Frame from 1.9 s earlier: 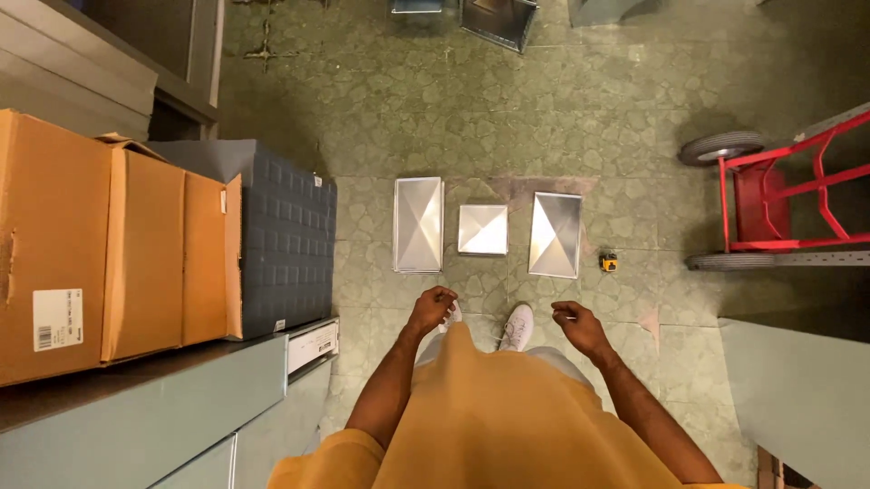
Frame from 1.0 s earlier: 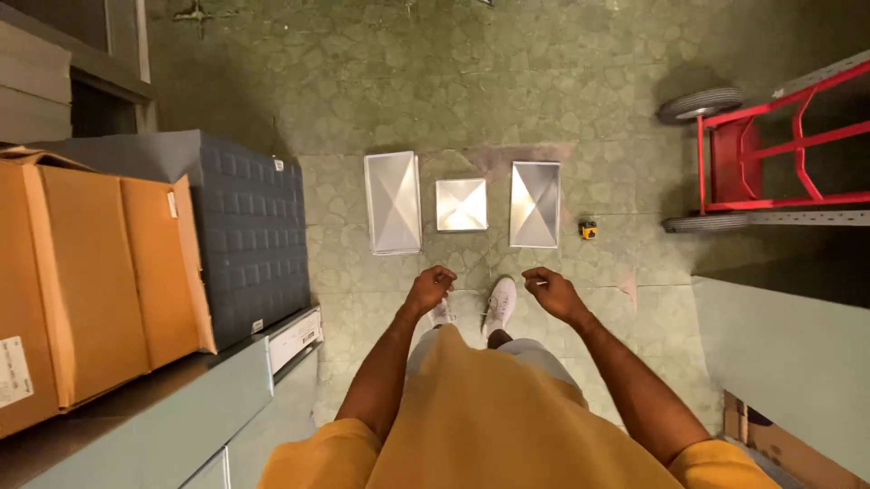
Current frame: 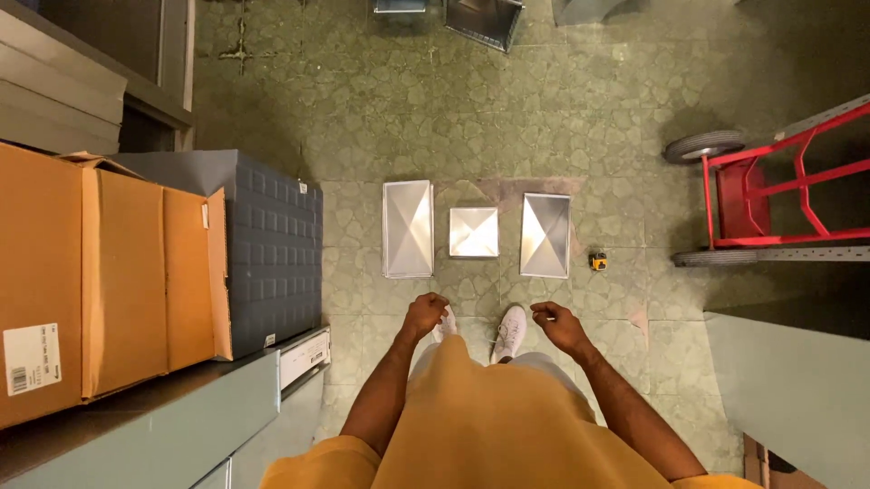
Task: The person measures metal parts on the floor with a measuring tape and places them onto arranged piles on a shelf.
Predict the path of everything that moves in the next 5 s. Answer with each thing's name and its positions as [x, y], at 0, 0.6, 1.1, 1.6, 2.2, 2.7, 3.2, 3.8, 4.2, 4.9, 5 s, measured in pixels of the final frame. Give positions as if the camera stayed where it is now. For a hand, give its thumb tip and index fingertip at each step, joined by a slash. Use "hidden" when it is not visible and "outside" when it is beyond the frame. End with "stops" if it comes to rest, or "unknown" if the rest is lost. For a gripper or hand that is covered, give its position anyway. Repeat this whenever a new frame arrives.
yellow and black tape measure: [597, 261] [597, 261] [597, 261] [605, 267] [604, 263] [602, 269] [599, 269] [573, 241] [531, 227] [506, 244] [506, 250]
left hand: [446, 301]/[449, 303] [470, 283]/[475, 283] [496, 253]/[501, 254] [496, 249]/[498, 252] [540, 242]/[543, 242] [598, 264]/[601, 259] [598, 262]/[599, 257] [574, 230]/[571, 228] [532, 216]/[527, 216] [495, 200]/[494, 199] [495, 199]/[494, 199]
right hand: [531, 313]/[530, 306] [542, 291]/[540, 284] [571, 263]/[584, 252] [600, 268]/[623, 264] [592, 264]/[621, 260] [592, 273]/[609, 270] [589, 269]/[605, 268] [566, 249]/[578, 228] [523, 237]/[531, 220] [499, 248]/[503, 235] [499, 254]/[503, 242]

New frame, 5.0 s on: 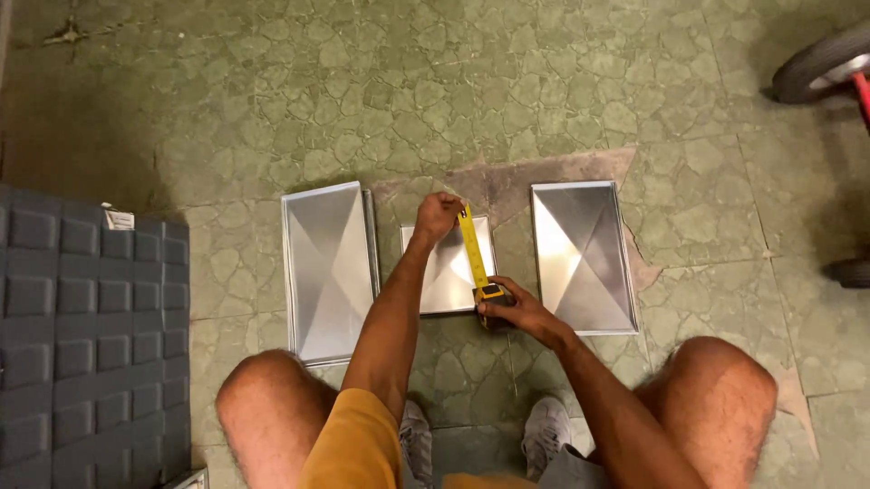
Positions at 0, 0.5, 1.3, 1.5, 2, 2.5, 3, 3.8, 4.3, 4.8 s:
yellow and black tape measure: [491, 295] [496, 312] [502, 342] [502, 337] [501, 334] [502, 339] [498, 344] [478, 355] [471, 343] [471, 343]
left hand: [463, 202]/[463, 204] [480, 251]/[481, 252] [477, 249]/[479, 249] [479, 249]/[480, 249] [479, 250]/[479, 248] [479, 250]/[479, 249] [483, 267]/[482, 264] [467, 359]/[472, 338] [383, 261]/[375, 262] [402, 260]/[386, 265]
right hand: [476, 306]/[483, 279] [475, 318]/[493, 299] [482, 350]/[499, 337] [482, 344]/[497, 331] [482, 343]/[499, 328] [486, 350]/[503, 334] [483, 363]/[503, 332] [476, 368]/[475, 331] [500, 281]/[508, 267] [464, 262]/[482, 251]

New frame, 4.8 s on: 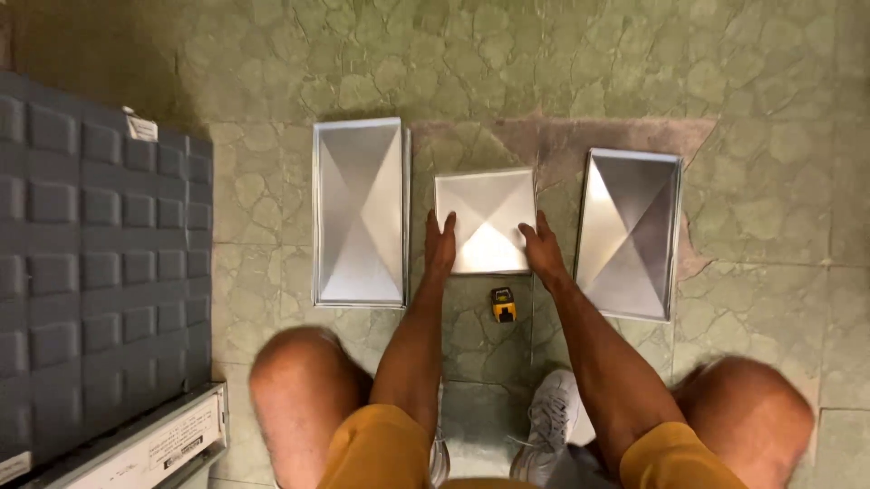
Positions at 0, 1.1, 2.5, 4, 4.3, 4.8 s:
square sheet-metal cap: [485, 221] [622, 210] hidden hidden hidden hidden
left hand: [452, 210]/[430, 211] [464, 133]/[397, 89] unknown
right hand: [519, 222]/[538, 212] outside unknown

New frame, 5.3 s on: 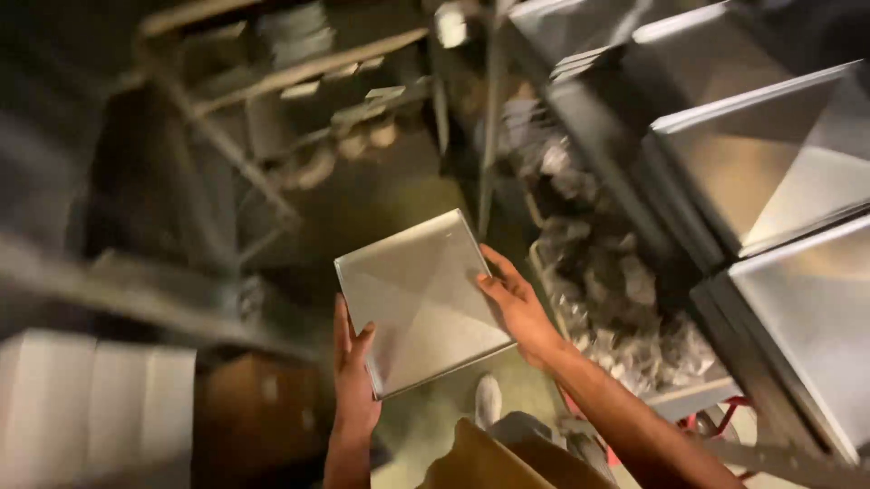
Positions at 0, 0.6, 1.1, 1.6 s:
square sheet-metal cap: [423, 302] [570, 127] [704, 30] [730, 98]
left hand: [369, 327]/[341, 294] [508, 111]/[503, 82] outside [695, 52]/[710, 39]
right hand: [482, 273]/[479, 247] [623, 150]/[651, 122] [737, 76]/[764, 62] [766, 148]/[784, 143]

